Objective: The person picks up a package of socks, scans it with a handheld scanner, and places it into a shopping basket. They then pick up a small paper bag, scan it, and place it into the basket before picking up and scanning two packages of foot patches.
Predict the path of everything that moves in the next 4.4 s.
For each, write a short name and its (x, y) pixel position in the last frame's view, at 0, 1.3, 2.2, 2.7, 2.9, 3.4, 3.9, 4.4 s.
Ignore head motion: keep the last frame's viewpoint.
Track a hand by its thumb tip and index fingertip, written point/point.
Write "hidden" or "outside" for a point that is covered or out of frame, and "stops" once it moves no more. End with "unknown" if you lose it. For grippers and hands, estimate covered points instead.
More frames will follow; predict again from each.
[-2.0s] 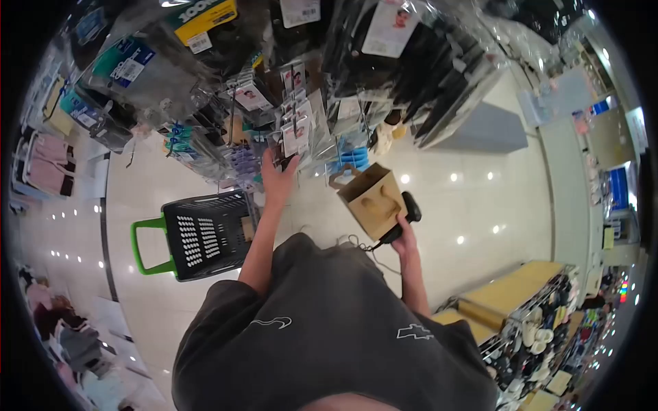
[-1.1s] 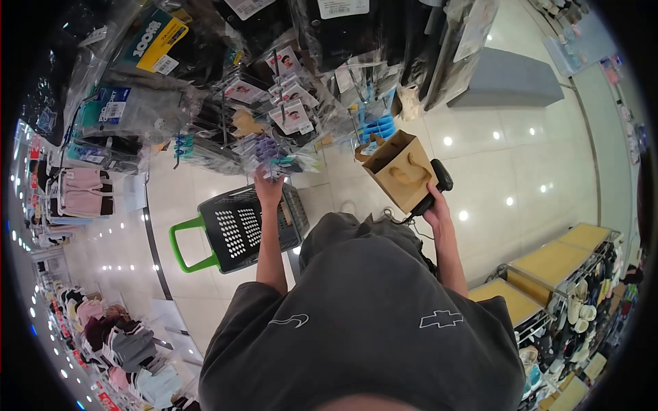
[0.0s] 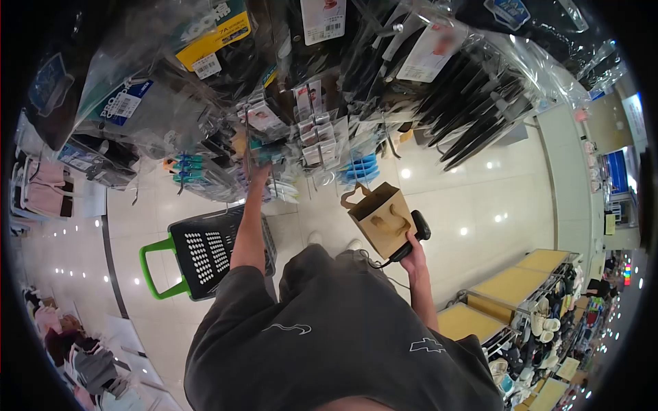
black handheld barcode scanner: (419, 228) (392, 218) (330, 217) (393, 210) (388, 212) (384, 213) (380, 214) (374, 214)
black socks package with teal header: (260, 156) (278, 208) (292, 216) (241, 240) (258, 238) (259, 232) (251, 228) (255, 217)
brown paper bag: (383, 220) (356, 247) (316, 280) (352, 241) (356, 240) (349, 246) (345, 242) (335, 239)
left hand: (269, 161)/(256, 150) (276, 200)/(272, 194) (283, 208)/(282, 200) (209, 243)/(211, 233) (210, 239)/(212, 228) (219, 234)/(222, 221) (211, 229)/(215, 217) (226, 220)/(229, 209)
right hand: (408, 232)/(401, 224) (379, 241)/(385, 230) (335, 254)/(323, 221) (386, 230)/(379, 216) (382, 232)/(374, 218) (376, 234)/(370, 220) (372, 234)/(367, 220) (362, 235)/(359, 220)

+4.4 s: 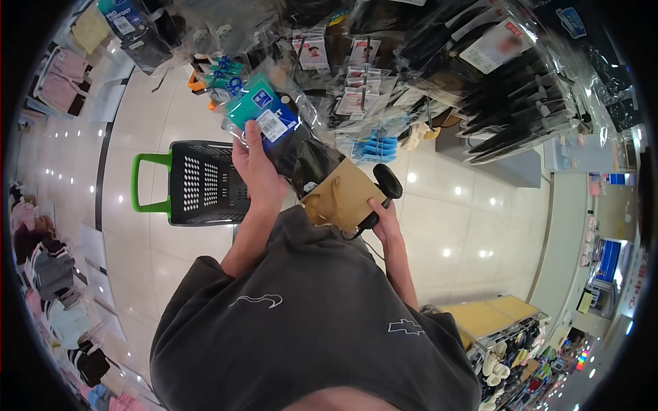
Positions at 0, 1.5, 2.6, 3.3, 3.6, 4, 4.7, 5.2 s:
black handheld barcode scanner: (388, 184) (383, 181) (368, 185) (369, 186) (374, 186) (378, 188) (390, 207) (386, 205)
black socks package with teal header: (280, 132) (318, 181) (258, 213) (273, 205) (277, 203) (284, 198) hidden hidden
brown paper bag: (340, 195) (350, 202) (331, 211) (334, 211) (335, 209) (334, 204) (306, 149) (315, 132)
left hand: (249, 123)/(255, 116) (288, 157)/(299, 146) (310, 201)/(315, 192) (305, 205)/(306, 210) (307, 203)/(302, 203) (297, 177)/(299, 171) (295, 135)/(302, 132) (303, 121)/(308, 118)
right hand: (370, 199)/(370, 186) (374, 204)/(365, 186) (354, 206)/(354, 190) (356, 206)/(355, 192) (359, 206)/(358, 192) (362, 203)/(363, 194) (379, 207)/(378, 209) (375, 206)/(375, 208)

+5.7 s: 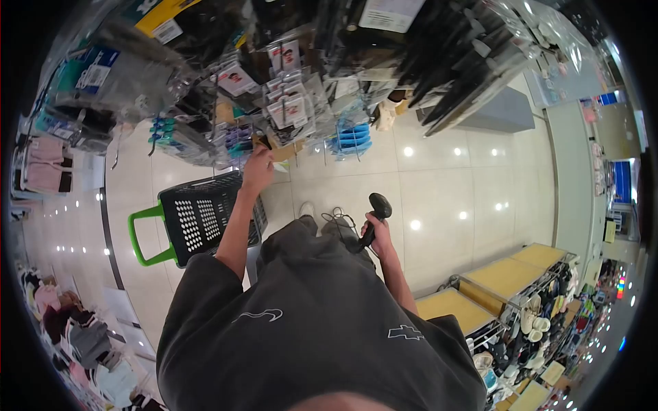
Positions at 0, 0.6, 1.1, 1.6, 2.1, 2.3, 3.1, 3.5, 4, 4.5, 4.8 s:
black handheld barcode scanner: (379, 209) (384, 212) (368, 221) (324, 253) (293, 268) (291, 256) (297, 240) (293, 262) (288, 254) (376, 258) (433, 256)
small brown paper bag: (248, 208) (248, 208) (248, 208) (248, 208) (248, 208) (248, 208) (252, 210) (238, 219) (258, 270) (328, 277) (415, 258)
left hand: (270, 164)/(271, 159) (286, 216)/(287, 215) (279, 258)/(279, 258) (269, 294)/(269, 293) (244, 277)/(246, 276) (237, 233)/(238, 233) (260, 218)/(260, 219) (238, 230)/(241, 231) (248, 271)/(251, 270) (349, 292)/(349, 289) (434, 287)/(434, 283)
right hand: (367, 214)/(369, 215) (375, 223)/(377, 225) (366, 236)/(370, 230) (325, 267)/(332, 257) (298, 281)/(303, 268) (296, 268)/(298, 257) (298, 247)/(300, 242) (294, 268)/(296, 259) (283, 275)/(284, 271) (360, 276)/(367, 269) (417, 271)/(420, 261)

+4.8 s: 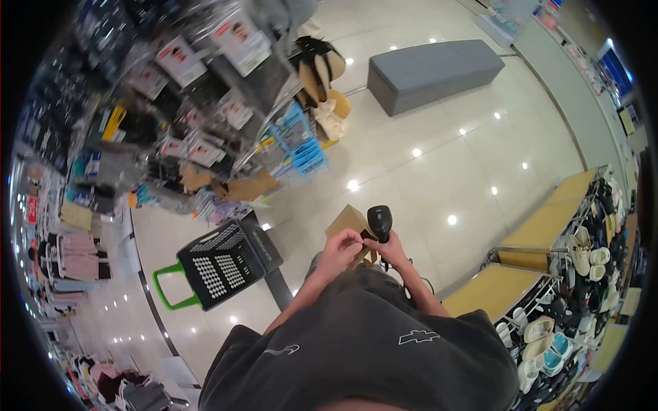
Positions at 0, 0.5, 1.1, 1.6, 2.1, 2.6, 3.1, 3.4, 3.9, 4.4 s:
black handheld barcode scanner: (380, 222) (410, 157) (431, 69) (410, 26) (373, 0) outside outside outside outside outside
small brown paper bag: (350, 228) (386, 168) (417, 80) (404, 33) (369, 6) outside outside outside outside outside
left hand: (359, 246)/(359, 243) (390, 171)/(386, 159) (408, 70)/(405, 70) (402, 28)/(395, 28) (354, 1)/outside outside (285, 1)/(281, 2) stops
right hand: (365, 242)/(371, 233) (405, 173)/(407, 169) (425, 77)/(427, 77) (410, 32)/(409, 32) (373, 5)/(374, 5) outside outside outside stops

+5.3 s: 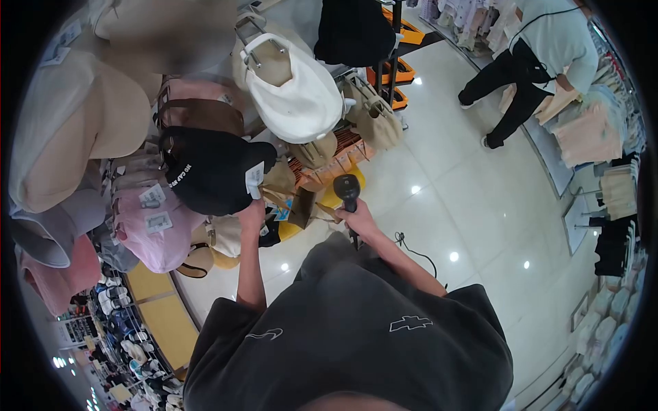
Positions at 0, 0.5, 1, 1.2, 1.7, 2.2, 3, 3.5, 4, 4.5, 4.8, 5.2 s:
black handheld barcode scanner: (347, 190) (362, 186) (420, 174) (468, 163) (487, 144) (502, 132) (498, 50) (466, 20) (438, 31) (416, 102) (401, 138) (381, 178)
small brown paper bag: (300, 207) (326, 198) (390, 207) (432, 187) (474, 173) (479, 146) (495, 63) (474, 33) (459, 48) (434, 120) (430, 155) (412, 195)
left hand: (257, 190)/(256, 189) (309, 195)/(308, 187) (376, 206)/(372, 204) (411, 190)/(405, 190) (460, 175)/(454, 171) (462, 148)/(457, 141) (470, 63)/(463, 59) (415, 14)/(410, 12) (418, 45)/(416, 44) (426, 132)/(412, 125) (421, 174)/(414, 178) (403, 210)/(397, 216)
right hand: (337, 212)/(342, 207) (348, 207)/(354, 204) (409, 195)/(410, 195) (460, 182)/(461, 181) (486, 163)/(487, 161) (504, 148)/(501, 148) (499, 58)/(498, 59) (473, 27)/(469, 28) (450, 40)/(448, 41) (437, 108)/(433, 109) (425, 141)/(422, 141) (404, 183)/(402, 181)

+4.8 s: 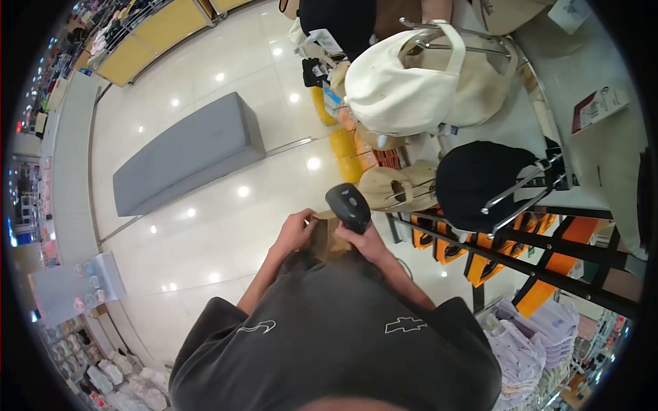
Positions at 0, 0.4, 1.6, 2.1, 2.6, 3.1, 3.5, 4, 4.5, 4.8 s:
black handheld barcode scanner: (349, 207) (311, 172) (222, 53) (259, 28) (288, 35) (280, 45) (278, 58) (283, 101) (277, 108) (279, 100)
small brown paper bag: (328, 236) (292, 204) (213, 71) (241, 39) (268, 40) (255, 42) (267, 32) (260, 76) (250, 87) (255, 73)
left hand: (315, 224)/(315, 217) (284, 195)/(282, 188) (209, 72)/(208, 69) (247, 39)/(250, 37) (271, 27)/(276, 25) (265, 25)/(269, 25) (259, 28)/(262, 28) (254, 60)/(257, 60) (242, 80)/(245, 81) (239, 77)/(242, 77)
right hand: (337, 230)/(340, 228) (298, 194)/(303, 194) (214, 63)/(221, 63) (248, 35)/(252, 38) (280, 38)/(294, 40) (264, 49)/(276, 52) (262, 59)/(273, 63) (271, 91)/(273, 97) (261, 101)/(262, 105) (259, 98)/(263, 99)

